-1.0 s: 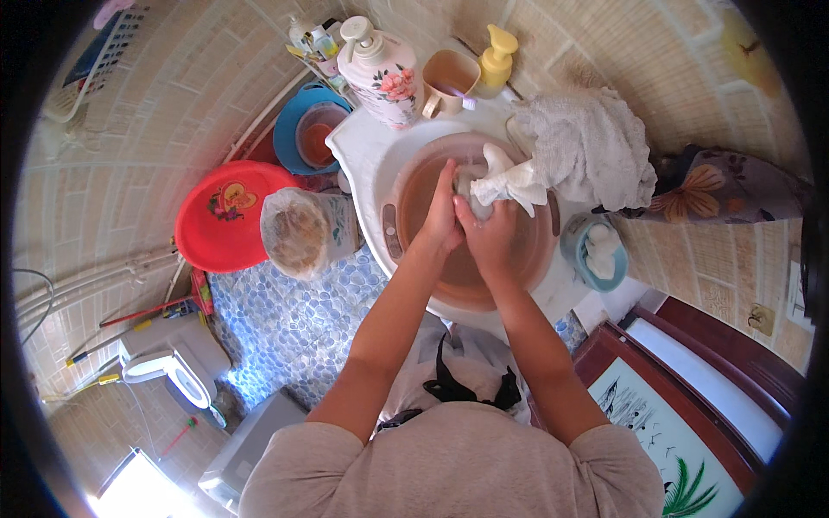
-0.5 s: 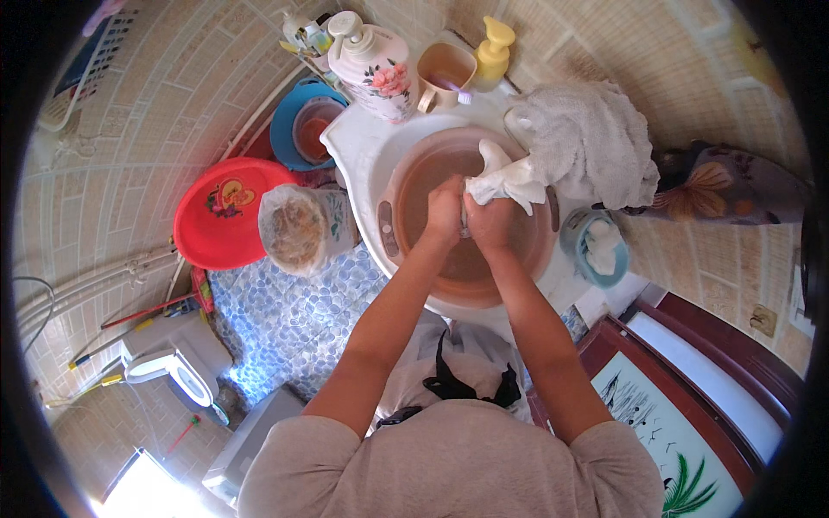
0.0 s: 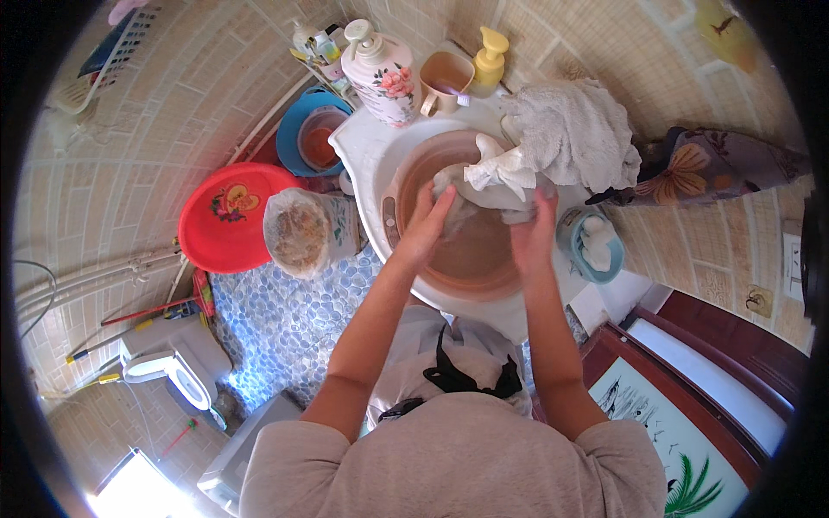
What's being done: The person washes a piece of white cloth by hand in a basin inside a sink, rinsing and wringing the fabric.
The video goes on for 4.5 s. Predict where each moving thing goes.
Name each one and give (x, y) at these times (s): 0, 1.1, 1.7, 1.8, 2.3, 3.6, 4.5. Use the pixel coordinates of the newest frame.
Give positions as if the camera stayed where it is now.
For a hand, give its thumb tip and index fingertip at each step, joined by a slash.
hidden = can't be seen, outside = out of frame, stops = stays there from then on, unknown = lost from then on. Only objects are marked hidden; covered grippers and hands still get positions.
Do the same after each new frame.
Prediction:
wet white cloth: (482, 197) (466, 209) (453, 205) (460, 196) (468, 220) (478, 206) (477, 200)
left hand: (457, 193)/(441, 178) (444, 171)/(460, 172) (440, 161)/(455, 171) (446, 183)/(454, 192) (441, 184)/(453, 183) (464, 188)/(474, 191) (444, 188)/(461, 187)
right hand: (533, 194)/(536, 173) (491, 188)/(494, 176) (499, 206)/(502, 187) (480, 201)/(484, 180) (500, 240)/(499, 216) (511, 200)/(516, 197) (456, 238)/(456, 231)

